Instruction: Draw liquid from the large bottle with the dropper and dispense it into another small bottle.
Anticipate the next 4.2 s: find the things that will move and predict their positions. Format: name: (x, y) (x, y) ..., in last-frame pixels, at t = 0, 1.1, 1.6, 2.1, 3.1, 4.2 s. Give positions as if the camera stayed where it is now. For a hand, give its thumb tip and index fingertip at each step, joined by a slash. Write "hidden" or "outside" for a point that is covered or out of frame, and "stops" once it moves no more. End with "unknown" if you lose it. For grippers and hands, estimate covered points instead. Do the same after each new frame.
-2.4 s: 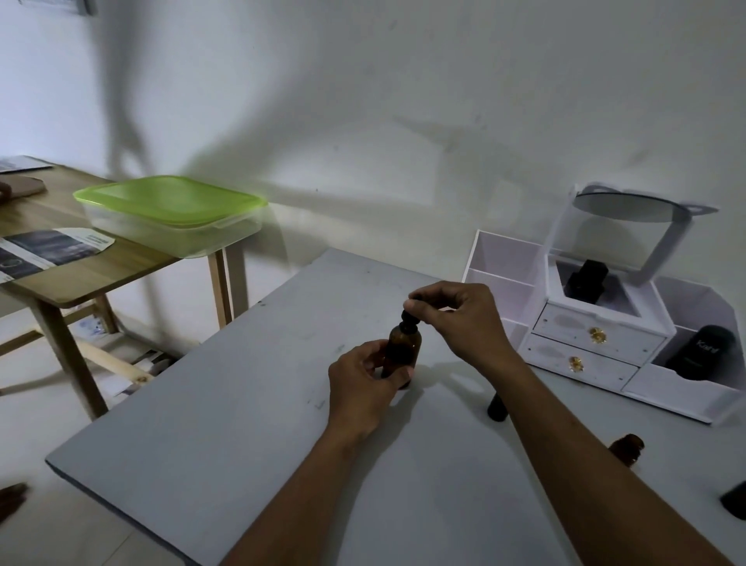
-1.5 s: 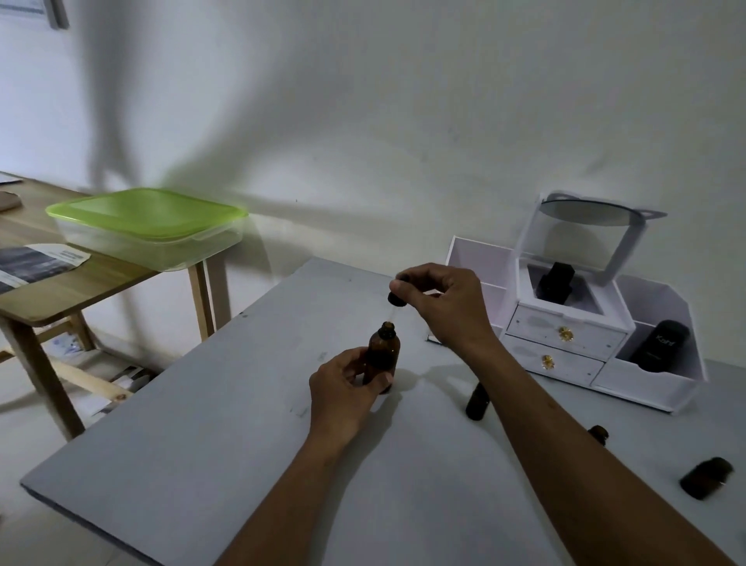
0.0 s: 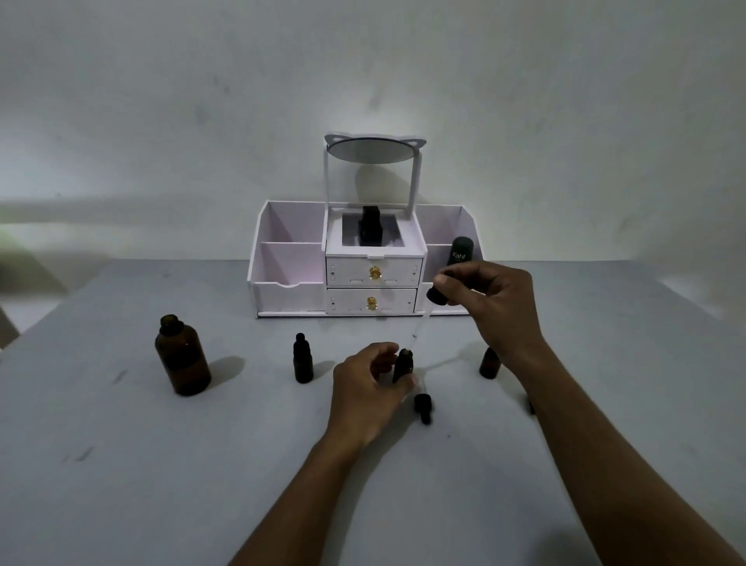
large glass dropper with black cap: (437, 295) (422, 309) (365, 240) (182, 249) (162, 322) (167, 217)
left hand: (417, 375)/(397, 340) (411, 371)/(403, 347) (329, 394)/(318, 372) (183, 380)/(148, 358) (189, 373)/(162, 352) (190, 397)/(164, 379)
right hand: (439, 279)/(440, 272) (422, 291)/(423, 287) (366, 222)/(365, 206) (185, 233)/(181, 221) (152, 306)/(156, 302) (164, 195)/(164, 190)

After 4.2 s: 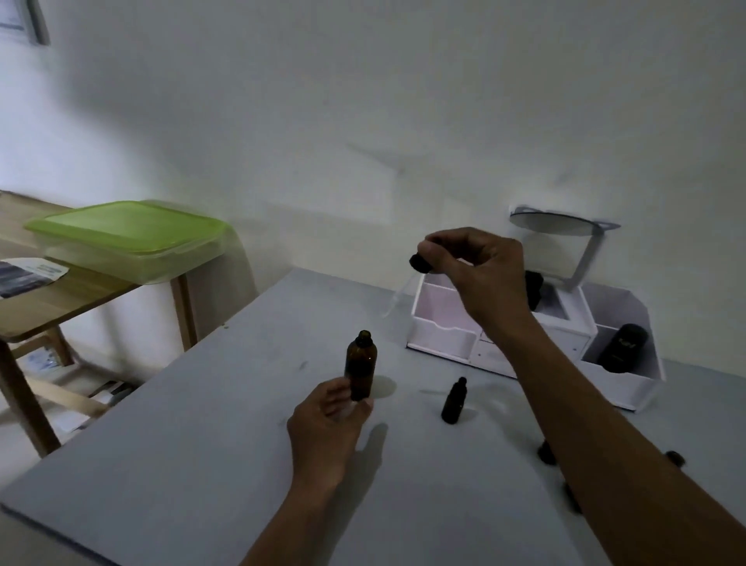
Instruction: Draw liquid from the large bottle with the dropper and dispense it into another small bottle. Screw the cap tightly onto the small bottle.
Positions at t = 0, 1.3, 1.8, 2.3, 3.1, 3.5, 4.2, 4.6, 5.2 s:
large glass dropper with black cap: (421, 263) (627, 388) (610, 394) (605, 391) (503, 307) (416, 280) (370, 325) (362, 334) (364, 334)
left hand: (371, 404)/(352, 382) (578, 455)/(552, 413) (572, 454)/(559, 424) (570, 450)/(557, 421) (437, 433)/(423, 406) (364, 387)/(340, 361) (370, 379)/(353, 354) (366, 382)/(349, 357) (455, 452)/(443, 430)
right hand: (423, 246)/(426, 243) (640, 373)/(645, 368) (624, 377)/(630, 373) (619, 374)/(620, 368) (510, 293)/(515, 285) (418, 265)/(423, 257) (366, 313)/(368, 307) (365, 331)/(373, 307) (567, 476)/(558, 452)

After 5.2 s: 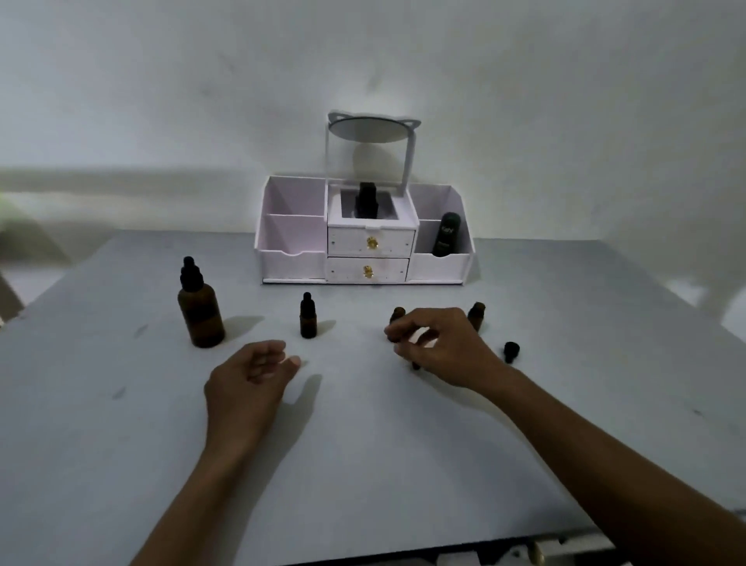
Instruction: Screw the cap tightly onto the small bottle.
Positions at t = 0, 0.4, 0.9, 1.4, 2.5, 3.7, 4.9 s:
small black dropper cap: (415, 364) (416, 358) (422, 271) (412, 290) (399, 306) stops
left hand: (299, 358)/(287, 343) (379, 346)/(367, 326) (416, 331)/(388, 301) (404, 328)/(396, 310) stops
right hand: (398, 345)/(388, 329) (425, 363)/(404, 357) (425, 270)/(425, 259) (415, 290)/(415, 278) (397, 312)/(397, 293) (392, 312)/(400, 298) (394, 312)/(400, 300)

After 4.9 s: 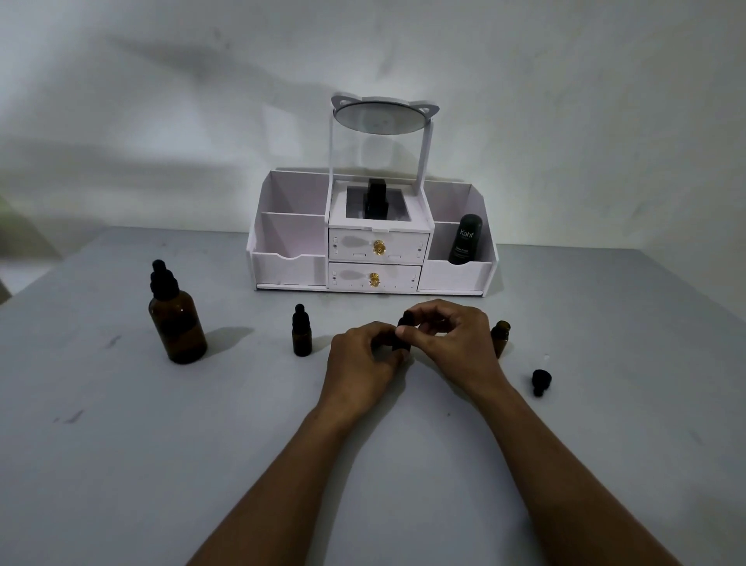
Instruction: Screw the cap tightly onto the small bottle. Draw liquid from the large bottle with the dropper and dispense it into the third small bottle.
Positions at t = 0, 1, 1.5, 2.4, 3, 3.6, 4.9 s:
large glass dropper with black cap: (164, 282) (164, 282) (162, 287) (225, 132) (552, 237) (558, 264) (536, 278)
left hand: (408, 345)/(403, 328) (161, 352)/(119, 326) (188, 335)/(166, 310) (193, 376)/(167, 356) (485, 383)/(467, 358) (522, 351)/(485, 311) (512, 347)/(503, 325)
right hand: (399, 329)/(407, 314) (150, 265)/(162, 239) (150, 271)/(151, 266) (225, 104)/(220, 93) (560, 218)/(558, 214) (566, 247)/(563, 243) (542, 260)/(542, 259)

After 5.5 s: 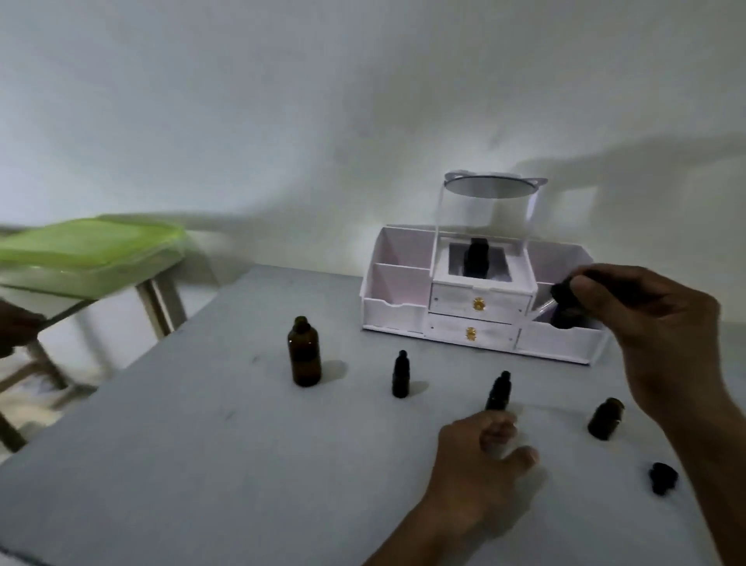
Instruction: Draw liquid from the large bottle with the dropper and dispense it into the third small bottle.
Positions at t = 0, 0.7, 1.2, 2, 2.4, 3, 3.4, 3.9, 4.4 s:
large glass dropper with black cap: (564, 293) (318, 267) (296, 284) (290, 309) (325, 223) (636, 318) (694, 349) (681, 352) (658, 359)
left hand: (538, 454)/(525, 421) (299, 374)/(269, 345) (311, 364)/(294, 340) (306, 362)/(291, 341) (294, 377)/(276, 351) (527, 481)/(510, 448) (623, 448)/(584, 400) (628, 432)/(593, 389) (617, 426)/(602, 396)
right hand: (574, 284)/(579, 272) (323, 256)/(322, 247) (295, 271)/(296, 265) (285, 297)/(288, 295) (329, 208)/(333, 203) (642, 301)/(641, 297) (703, 333)/(702, 329) (687, 336)/(690, 331) (665, 340)/(661, 342)

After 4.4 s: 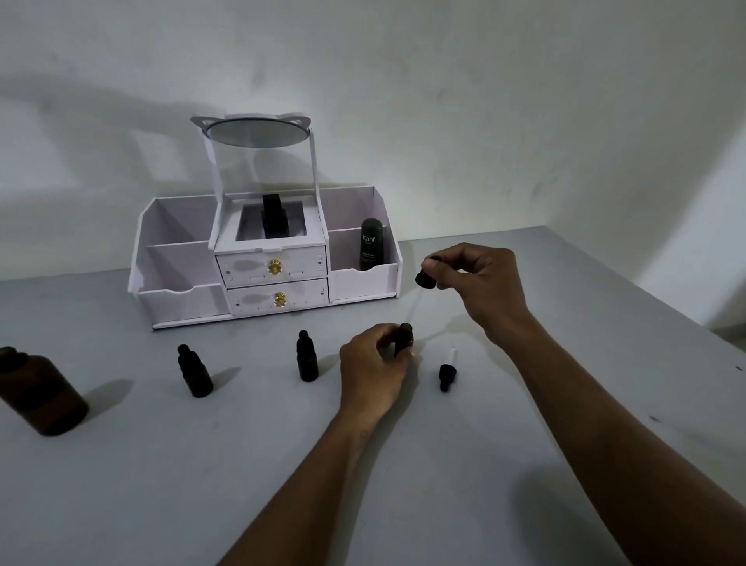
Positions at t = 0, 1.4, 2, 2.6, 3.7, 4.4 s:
large glass dropper with black cap: (425, 279) (3, 272) outside outside outside outside
left hand: (414, 346)/(402, 323) (35, 442)/(9, 421) (40, 410)/(4, 387) (40, 409)/(14, 388) (36, 407)/(13, 386) (52, 450)/(23, 428)
right hand: (428, 261)/(425, 263) (2, 253)/outside outside outside outside outside

